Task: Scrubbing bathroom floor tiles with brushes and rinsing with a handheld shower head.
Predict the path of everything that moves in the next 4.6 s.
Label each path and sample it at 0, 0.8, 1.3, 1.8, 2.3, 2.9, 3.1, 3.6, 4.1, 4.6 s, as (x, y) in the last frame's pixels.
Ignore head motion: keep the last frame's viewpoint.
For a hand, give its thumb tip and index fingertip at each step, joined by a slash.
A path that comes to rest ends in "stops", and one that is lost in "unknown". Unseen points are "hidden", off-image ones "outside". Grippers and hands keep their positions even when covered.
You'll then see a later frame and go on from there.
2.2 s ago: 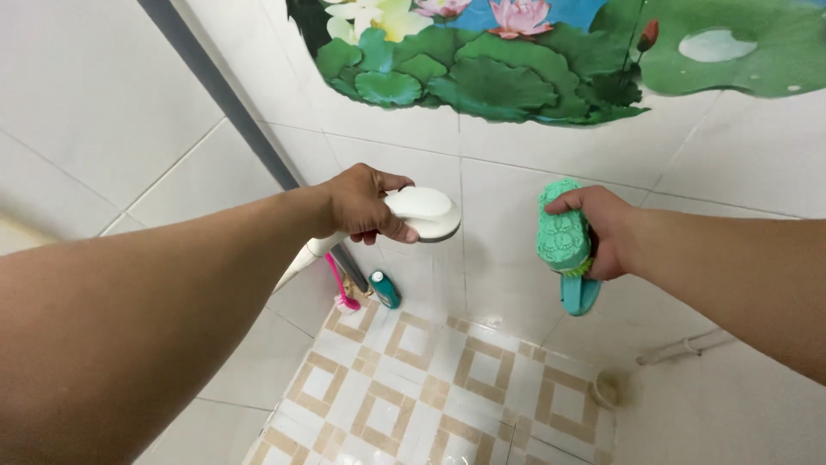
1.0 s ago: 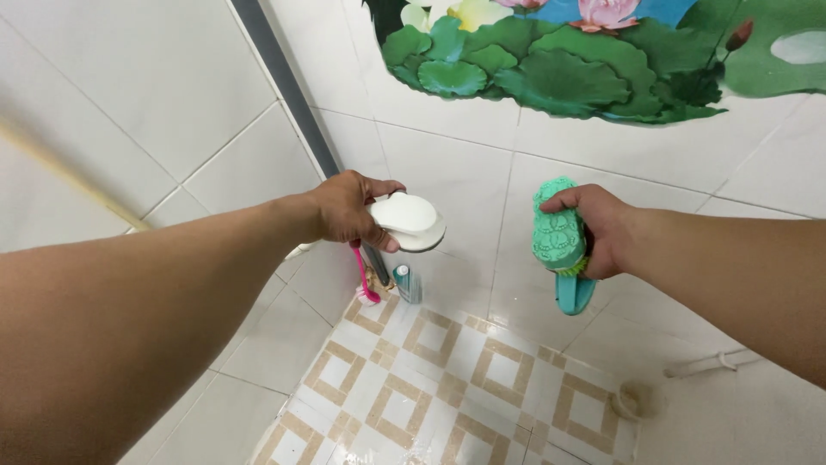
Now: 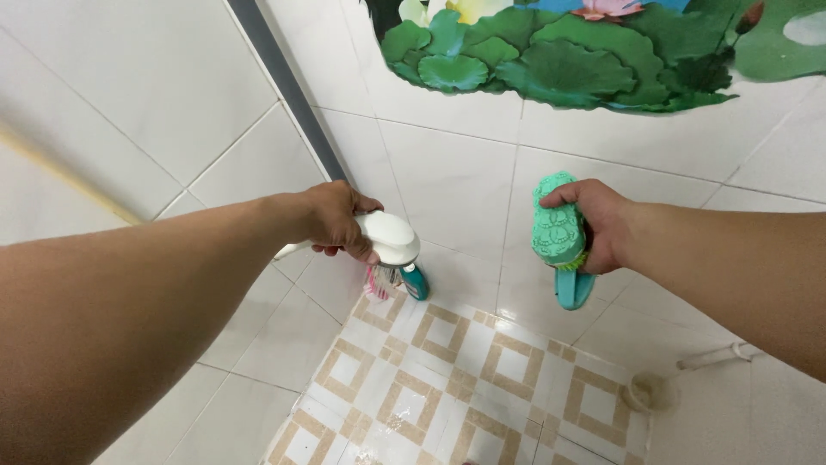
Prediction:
white handheld shower head: (388, 238) (354, 208) (331, 218) (341, 221) (372, 212) (374, 228) (380, 224) (421, 202) (384, 174) (252, 181)
bunch of green and teal scrub brushes: (561, 239) (555, 237) (553, 238) (548, 236) (558, 235) (564, 235) (564, 238) (569, 231) (579, 229) (565, 232)
left hand: (374, 267)/(381, 213) (340, 243)/(345, 183) (317, 248)/(323, 197) (329, 254)/(333, 209) (364, 245)/(363, 190) (363, 260)/(367, 222) (371, 255)/(381, 220) (412, 233)/(407, 186) (397, 203)/(370, 173) (279, 195)/(222, 193)
right hand: (543, 203)/(544, 213) (536, 201)/(535, 209) (533, 203)/(533, 213) (528, 200)/(528, 209) (536, 200)/(537, 209) (540, 199)/(539, 209) (542, 202)/(540, 212) (546, 195)/(545, 204) (555, 191)/(554, 201) (541, 196)/(540, 207)

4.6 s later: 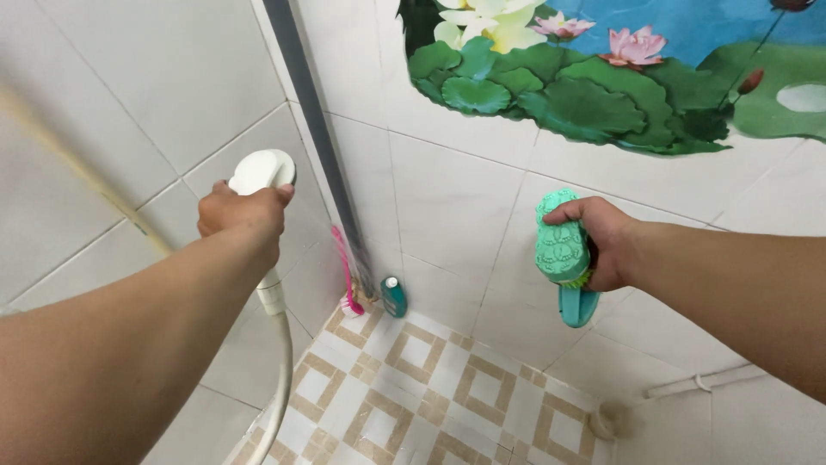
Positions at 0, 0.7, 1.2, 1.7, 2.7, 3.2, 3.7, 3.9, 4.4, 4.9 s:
white handheld shower head: (262, 176) (270, 194) (321, 189) (341, 166) (296, 158) (182, 177) (142, 228) (150, 252) (135, 336) outside
bunch of green and teal scrub brushes: (567, 256) (549, 254) (531, 241) (528, 232) (361, 163) (276, 184) (247, 226) (244, 252) (242, 304) (232, 397)
left hand: (289, 194)/(227, 185) (284, 222)/(232, 185) (319, 218)/(309, 174) (341, 195)/(322, 142) (301, 176)/(269, 152) (198, 196)/(157, 183) (173, 240)/(114, 240) (183, 264)/(107, 268) (182, 345)/(96, 366) outside
right hand: (548, 219)/(544, 230) (528, 218)/(525, 228) (511, 205)/(509, 215) (508, 197)/(506, 208) (329, 154)/(335, 164) (240, 185)/(249, 192) (212, 237)/(224, 241) (207, 268)/(216, 268) (209, 329)/(217, 328) (191, 435)/(201, 426)

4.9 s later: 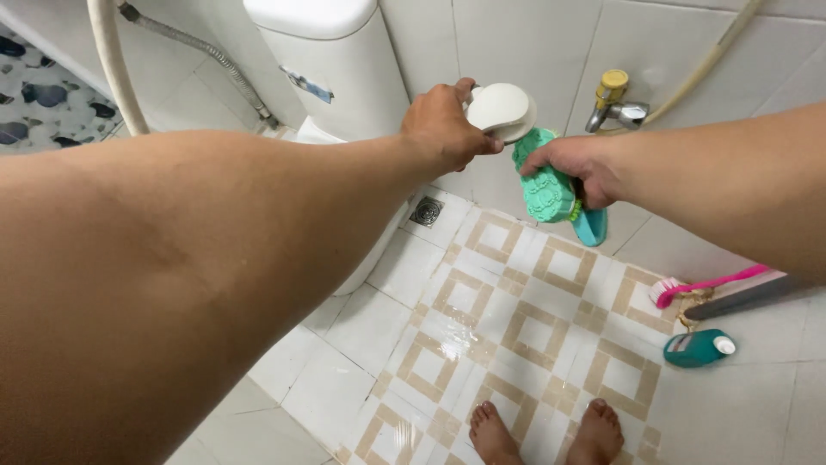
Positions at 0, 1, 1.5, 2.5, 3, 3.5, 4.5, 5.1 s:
white handheld shower head: (498, 112) (464, 81) (443, 76) (612, 252) (582, 237) (492, 214) (522, 183) (558, 75)
bunch of green and teal scrub brushes: (555, 189) (557, 162) (560, 160) (707, 196) (646, 182) (611, 191) (594, 134) (628, 101)
left hand: (501, 147)/(471, 85) (476, 118)/(429, 64) (466, 103)/(424, 89) (625, 248)/(574, 237) (598, 215)/(539, 234) (500, 193)/(445, 211) (490, 191)/(492, 166) (536, 87)/(525, 99)
right hand: (522, 169)/(529, 174) (520, 146)/(530, 151) (527, 140)/(531, 145) (672, 166)/(674, 171) (611, 158)/(613, 162) (575, 170)/(580, 170) (563, 111)/(569, 119) (607, 69)/(604, 88)

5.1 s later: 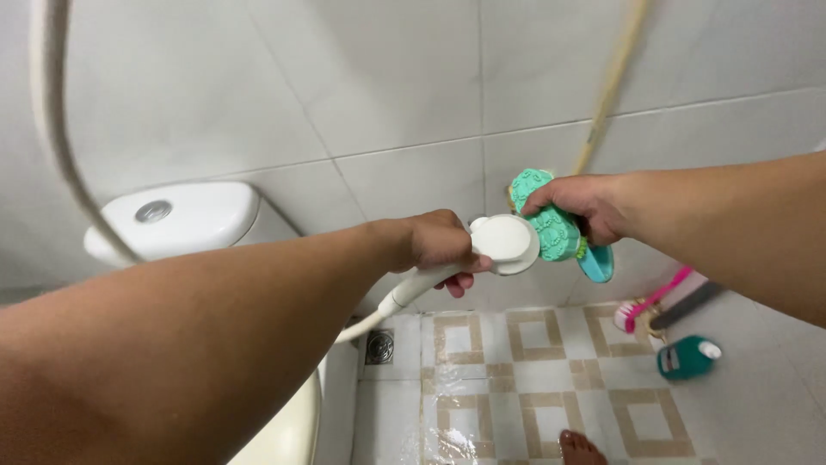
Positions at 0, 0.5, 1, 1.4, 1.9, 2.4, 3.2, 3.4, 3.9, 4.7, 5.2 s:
white handheld shower head: (501, 244) (666, 319) outside outside outside outside outside outside outside outside outside
bunch of green and teal scrub brushes: (558, 229) (762, 438) outside outside outside outside outside outside outside outside outside
left hand: (489, 265)/(478, 273) (674, 311)/(617, 324) outside outside outside outside outside outside outside outside outside
right hand: (525, 211)/(527, 222) (742, 378)/(767, 399) outside outside outside outside outside outside outside outside outside

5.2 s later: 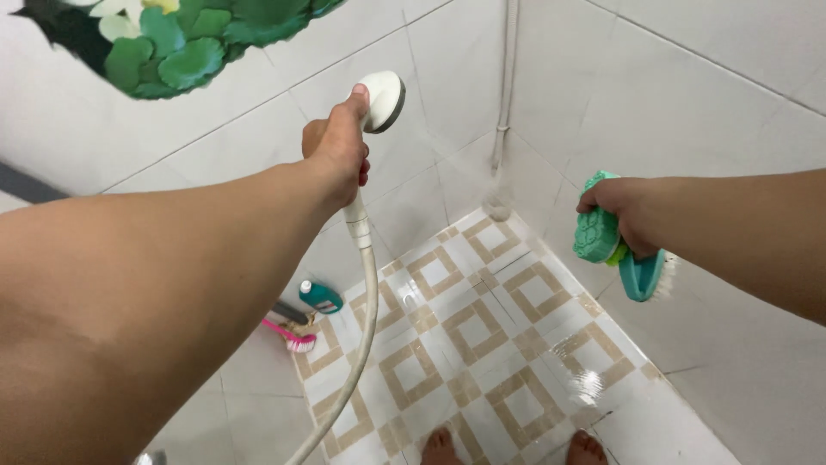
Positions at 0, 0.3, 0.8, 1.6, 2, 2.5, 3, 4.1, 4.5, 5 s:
white handheld shower head: (377, 105) (376, 52) (482, 47) (591, 145) (635, 159) (678, 161) (773, 178) outside (696, 195) (653, 205)
bunch of green and teal scrub brushes: (614, 239) (637, 278) (683, 377) outside outside outside outside outside outside outside
left hand: (360, 88)/(363, 133) (362, 35)/(377, 88) (460, 21)/(466, 69) (587, 116)/(564, 155) (635, 128)/(603, 170) (677, 129)/(646, 173) (771, 142)/(733, 186) outside/(798, 204) (692, 165)/(658, 210) (648, 177)/(621, 215)
right hand: (581, 211)/(590, 217) (609, 238)/(616, 251) (671, 319)/(675, 341) (732, 416)/(728, 432) (768, 442)/(762, 455) outside outside outside outside outside

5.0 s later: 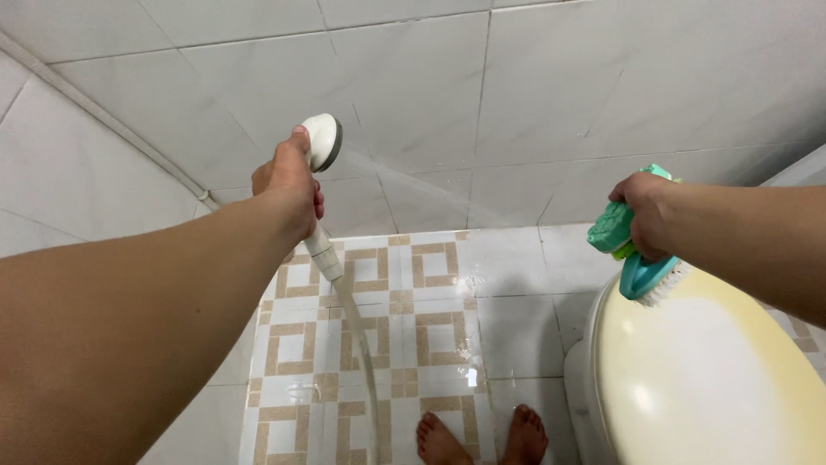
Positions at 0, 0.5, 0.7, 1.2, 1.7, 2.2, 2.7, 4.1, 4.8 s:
white handheld shower head: (319, 143) (272, 221) (259, 248) (133, 298) outside outside (2, 324) outside outside
bunch of green and teal scrub brushes: (627, 238) (587, 216) (560, 210) (463, 210) (391, 207) (360, 188) (335, 186) (179, 150) (142, 187)
left hand: (295, 129)/(312, 167) (255, 203)/(257, 237) (246, 228)/(246, 257) (119, 282)/(119, 318) outside outside outside outside outside
right hand: (611, 197)/(619, 208) (564, 182)/(575, 193) (535, 177)/(546, 186) (429, 183)/(440, 192) (351, 185)/(362, 192) (315, 170)/(329, 177) (292, 167)/(311, 176) (133, 152)/(152, 156) (94, 197)/(114, 198)

